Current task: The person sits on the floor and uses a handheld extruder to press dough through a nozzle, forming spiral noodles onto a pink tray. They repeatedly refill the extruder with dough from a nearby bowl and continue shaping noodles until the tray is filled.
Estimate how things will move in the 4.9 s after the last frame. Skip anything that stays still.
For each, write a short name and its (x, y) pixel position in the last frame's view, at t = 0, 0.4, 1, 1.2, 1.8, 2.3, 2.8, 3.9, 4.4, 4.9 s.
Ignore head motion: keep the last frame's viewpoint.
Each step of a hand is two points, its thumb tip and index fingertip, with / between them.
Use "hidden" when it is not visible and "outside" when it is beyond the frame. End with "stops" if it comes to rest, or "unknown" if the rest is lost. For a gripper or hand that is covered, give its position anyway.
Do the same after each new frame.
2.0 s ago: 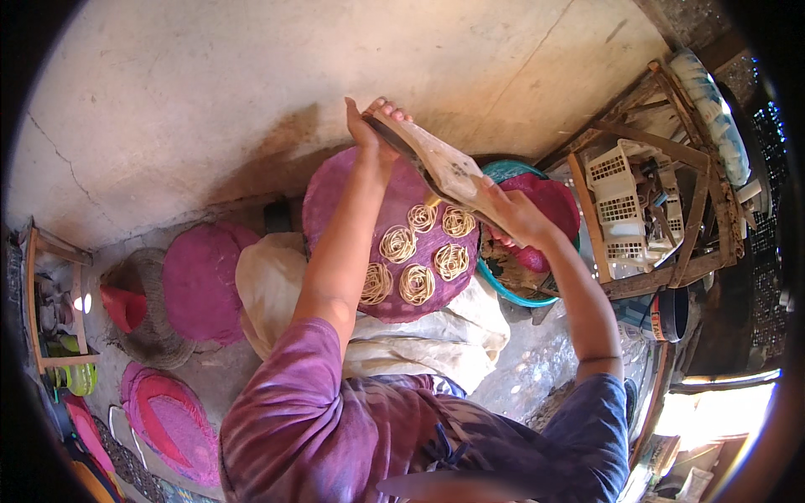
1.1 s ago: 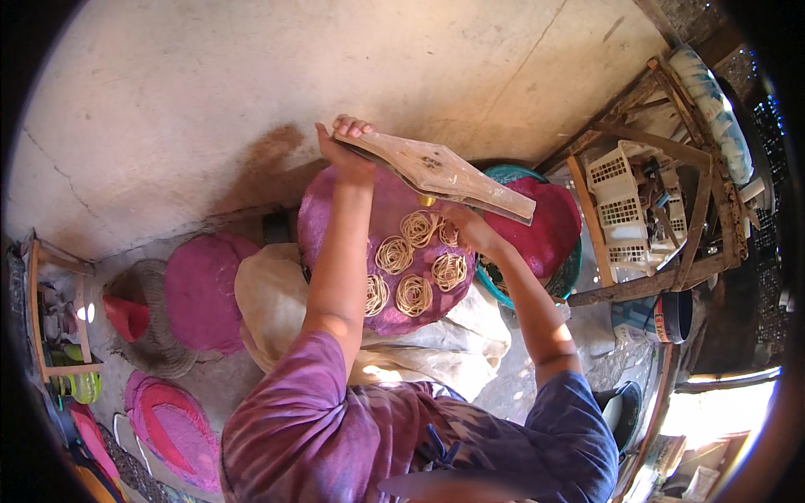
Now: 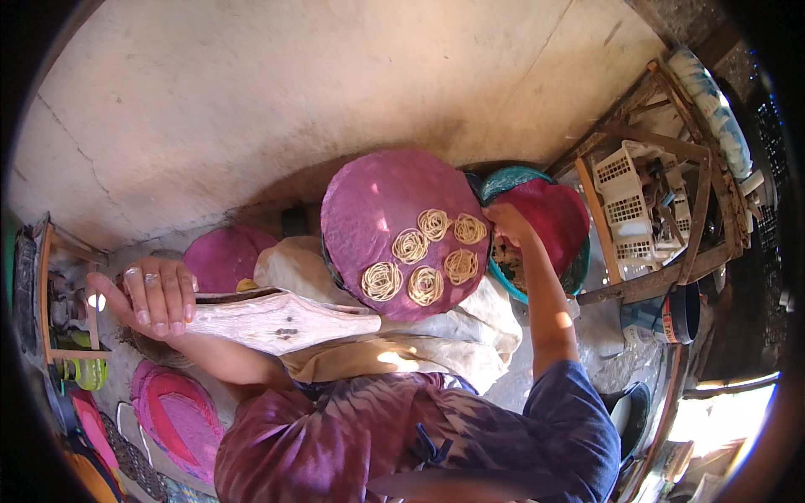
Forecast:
light wooden extruder plunger: (279, 321) (327, 321) (480, 228) (483, 232) (499, 242) (485, 216) (328, 283) (386, 337) (510, 279) (543, 290)
brass extruder barrel with dark handles: (249, 290) (301, 279) (464, 250) (468, 256) (482, 259) (471, 242) (305, 247) (399, 360) (436, 296) (367, 290)
round pink tray: (405, 234) (417, 226) (417, 226) (417, 226) (417, 226) (417, 226) (415, 224) (411, 226) (437, 226) (437, 226)
left hand: (90, 274)/(142, 324) (150, 203)/(195, 276) (383, 151)/(413, 164) (386, 148)/(412, 163) (407, 153)/(423, 173) (372, 152)/(390, 167) (144, 191)/(183, 242) (410, 368)/(419, 353) (420, 323)/(427, 304) (402, 319)/(404, 281)
right hand: (485, 211)/(484, 224) (447, 317)/(426, 322) (506, 234)/(505, 279) (511, 236)/(516, 286) (542, 235)/(512, 272) (490, 256)/(471, 255) (501, 236)/(498, 234) (436, 297)/(420, 298) (486, 229)/(487, 195) (605, 238)/(607, 238)

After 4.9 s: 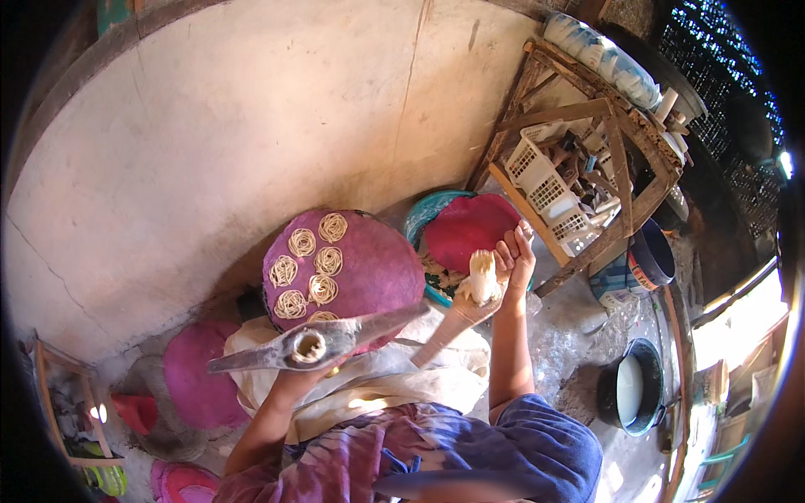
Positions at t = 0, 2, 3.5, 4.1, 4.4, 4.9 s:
light wooden extruder plunger: (475, 299) (305, 386) stops
brass extruder barrel with dark handles: (309, 347) (238, 322) stops
left hand: (347, 364)/(340, 332) (241, 320)/(245, 323) stops
right hand: (519, 229)/(520, 229) (380, 388)/(350, 377) (376, 385)/(349, 380) (367, 378)/(361, 371) (363, 386)/(361, 375) (389, 353)/(389, 346)

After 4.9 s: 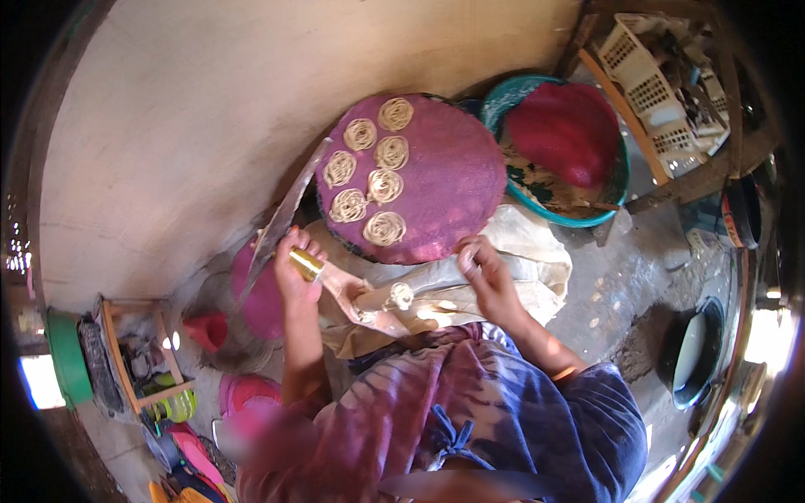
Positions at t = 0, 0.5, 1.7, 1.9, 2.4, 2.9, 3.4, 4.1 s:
light wooden extruder plunger: (365, 299) (292, 265) hidden hidden (326, 137) (304, 162) (262, 183) (271, 183)
brass extruder barrel with dark handles: (284, 229) (232, 237) (357, 165) (354, 163) (422, 158) (423, 146) (374, 140) (392, 155)
wooden dough spatula: (591, 206) (591, 206) (557, 183) (559, 183) (592, 184) (503, 145) (426, 153) (430, 183)
left hand: (288, 231)/(293, 236) (274, 235)/(255, 213) (350, 154)/(342, 122) (349, 154)/(341, 125) (414, 143)/(407, 127) (432, 151)/(418, 126) (381, 147)/(359, 123) (386, 138)/(371, 128)
right hand: (457, 267)/(458, 258) (568, 243)/(571, 229) (558, 222)/(552, 221) (563, 213)/(555, 209) (600, 211)/(589, 202) (538, 174)/(510, 145) (516, 163)/(480, 128) (500, 182)/(465, 148)

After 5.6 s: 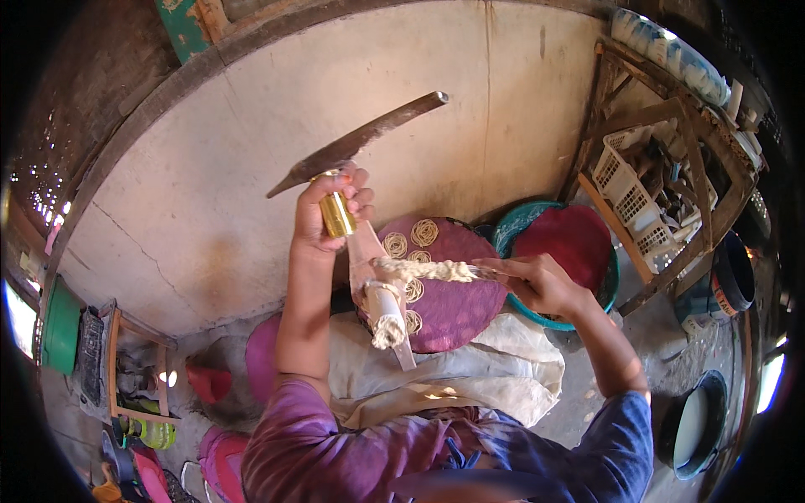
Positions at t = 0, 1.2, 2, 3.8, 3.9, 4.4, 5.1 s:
light wooden extruder plunger: (376, 287) (396, 243) (447, 282) (498, 270) (494, 264) (469, 274) (472, 282)
brass extruder barrel with dark handles: (327, 170) (276, 199) (363, 206) (443, 327) (442, 319) (455, 301) (461, 310)
wooden dough spatula: (455, 270) (470, 291) (578, 313) stops
left hand: (339, 178)/(338, 184) (287, 196)/(292, 200) (368, 205)/(375, 212) (390, 244)/(429, 181) (346, 166)/(428, 145) (381, 228)/(401, 225) (381, 230)/(403, 232)
right hand: (509, 285)/(482, 256) (510, 320)/(492, 312) (514, 282)/(481, 299) (565, 324)/(491, 363) (572, 310)/(488, 359) (496, 292)/(503, 308) (511, 301)/(510, 316)

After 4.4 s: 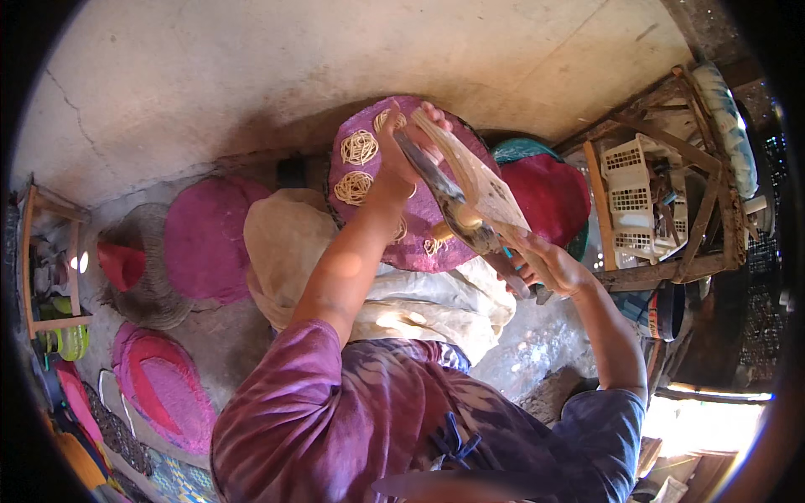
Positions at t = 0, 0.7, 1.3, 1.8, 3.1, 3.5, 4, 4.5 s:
light wooden extruder plunger: (491, 196) (498, 209) (475, 186) (466, 182) (492, 162) (487, 165) (489, 159) (492, 172)
brass extruder barrel with dark handles: (463, 220) (474, 235) (465, 226) (431, 207) (463, 185) (461, 188) (470, 182) (471, 195)
left hand: (394, 101)/(425, 106) (402, 103)/(432, 116) (370, 104)/(393, 109) (318, 63)/(336, 74) (383, 62)/(425, 74) (393, 76)/(424, 84) (386, 67)/(417, 78) (395, 80)/(422, 90)
right hand: (523, 231)/(501, 243) (539, 249)/(512, 257) (485, 236)/(450, 242) (456, 242)/(460, 212) (549, 180)/(501, 213) (528, 183)/(499, 221) (533, 180)/(509, 218) (550, 187)/(511, 217)

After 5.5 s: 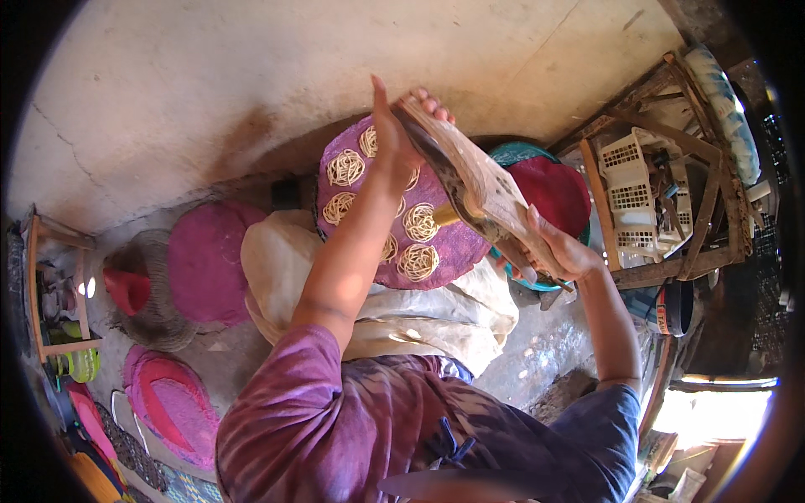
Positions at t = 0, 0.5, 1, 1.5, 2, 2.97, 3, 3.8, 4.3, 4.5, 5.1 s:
light wooden extruder plunger: (487, 184) (508, 205) (511, 214) (493, 196) (512, 181) (523, 189) (524, 190) (491, 155) (457, 150) (473, 153) (477, 156)
brass extruder barrel with dark handles: (462, 209) (487, 231) (491, 237) (480, 225) (481, 196) (506, 209) (506, 209) (468, 189) (443, 176) (460, 179) (465, 182)
left hand: (367, 83)/(415, 99) (403, 111)/(439, 123) (423, 114)/(442, 134) (395, 110)/(407, 126) (389, 54)/(436, 81) (435, 98)/(456, 113) (437, 98)/(456, 114) (378, 57)/(401, 78) (357, 76)/(384, 91) (368, 80)/(392, 92) (384, 80)/(396, 96)
right hand: (543, 206)/(499, 228) (543, 225)/(521, 257) (565, 226)/(528, 249) (504, 228)/(475, 237) (555, 203)/(515, 230) (566, 207)/(541, 232) (568, 206)/(542, 229) (528, 172)/(496, 194) (496, 162)/(493, 207) (509, 160)/(512, 205) (545, 152)/(498, 183)

